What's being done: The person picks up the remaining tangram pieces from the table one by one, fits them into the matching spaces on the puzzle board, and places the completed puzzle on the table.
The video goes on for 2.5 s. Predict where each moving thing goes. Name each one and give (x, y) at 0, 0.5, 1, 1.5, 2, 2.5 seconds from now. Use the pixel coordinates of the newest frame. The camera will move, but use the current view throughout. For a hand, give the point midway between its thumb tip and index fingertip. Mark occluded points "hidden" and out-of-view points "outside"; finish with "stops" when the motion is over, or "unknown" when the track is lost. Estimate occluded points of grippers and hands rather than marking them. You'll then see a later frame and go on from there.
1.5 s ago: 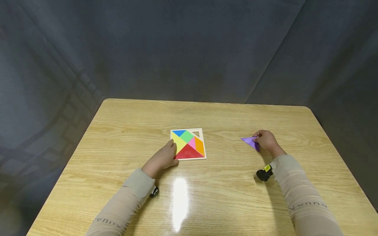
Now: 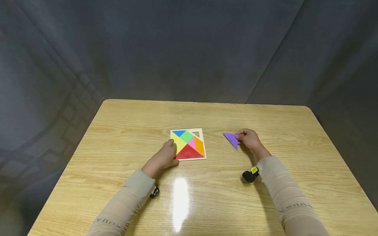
purple triangular tangram piece: (233, 139) (224, 136) (216, 136) (211, 135) (208, 135) (205, 134)
right hand: (240, 136) (230, 133) (223, 132) (217, 131) (213, 131) (211, 130)

